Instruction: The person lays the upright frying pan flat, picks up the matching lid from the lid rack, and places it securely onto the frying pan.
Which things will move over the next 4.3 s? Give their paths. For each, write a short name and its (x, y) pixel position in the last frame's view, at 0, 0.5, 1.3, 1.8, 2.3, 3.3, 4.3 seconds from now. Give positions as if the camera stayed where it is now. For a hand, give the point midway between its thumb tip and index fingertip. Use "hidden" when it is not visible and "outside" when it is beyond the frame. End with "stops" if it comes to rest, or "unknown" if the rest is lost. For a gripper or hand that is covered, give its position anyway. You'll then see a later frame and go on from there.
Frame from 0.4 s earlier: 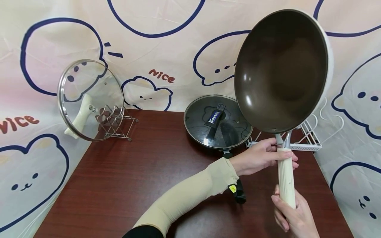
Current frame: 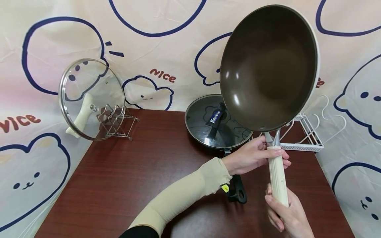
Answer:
white frying pan with cream handle: (270, 70) (252, 73) (212, 86) (190, 94) (172, 103) (155, 122) (151, 139)
left hand: (279, 152) (265, 152) (235, 158) (217, 160) (202, 161) (190, 165) (190, 172)
right hand: (262, 196) (254, 199) (230, 208) (215, 209) (203, 208) (196, 201) (199, 205)

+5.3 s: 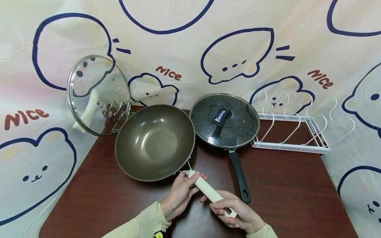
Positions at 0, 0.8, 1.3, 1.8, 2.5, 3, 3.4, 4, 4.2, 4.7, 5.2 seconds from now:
right hand: (205, 203) (204, 202) (204, 197) (209, 193) (213, 190) (212, 195) (215, 192) (215, 190) (214, 189) (214, 190) (210, 195)

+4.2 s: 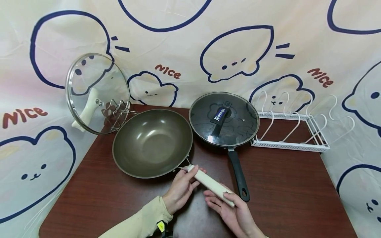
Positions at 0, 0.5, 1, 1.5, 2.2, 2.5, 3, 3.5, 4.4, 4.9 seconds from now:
left hand: (194, 166) (193, 167) (191, 168) (192, 167) (190, 181) (180, 172) (121, 129) (52, 102) (46, 90) (61, 95)
right hand: (213, 188) (212, 189) (209, 194) (206, 188) (206, 190) (206, 189) (208, 187) (211, 189) unknown

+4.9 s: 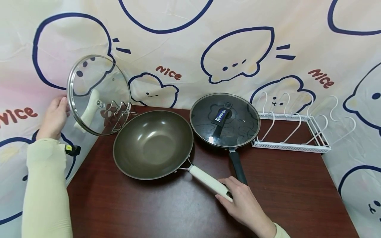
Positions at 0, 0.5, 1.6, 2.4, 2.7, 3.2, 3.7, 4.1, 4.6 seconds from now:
glass lid with cream handle: (99, 95) (99, 95) hidden hidden (99, 96) (100, 96) (96, 93) (92, 90) (85, 87)
left hand: (62, 96) (74, 101) unknown

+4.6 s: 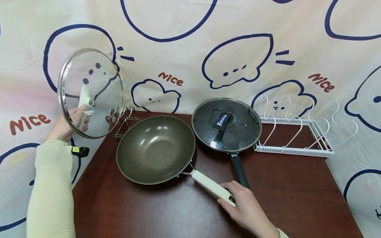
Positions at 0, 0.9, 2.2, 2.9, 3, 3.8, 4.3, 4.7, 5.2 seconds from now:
glass lid with cream handle: (90, 93) (86, 87) (100, 85) (113, 90) (115, 92) (133, 108) (139, 115) (142, 121) (144, 126)
left hand: (84, 111) (80, 107) (92, 104) (99, 109) (100, 110) (106, 115) (111, 119) (112, 123) (115, 127)

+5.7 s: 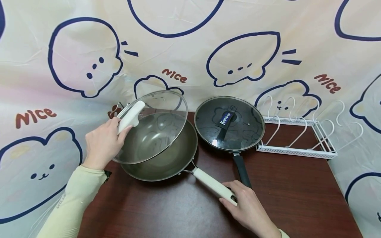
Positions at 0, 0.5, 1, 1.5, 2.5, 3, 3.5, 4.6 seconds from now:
glass lid with cream handle: (149, 128) (150, 132) (150, 133) (152, 135) (153, 139) (153, 140) stops
left hand: (121, 126) (123, 129) (124, 130) (127, 132) (133, 136) (133, 138) (136, 139) (137, 140)

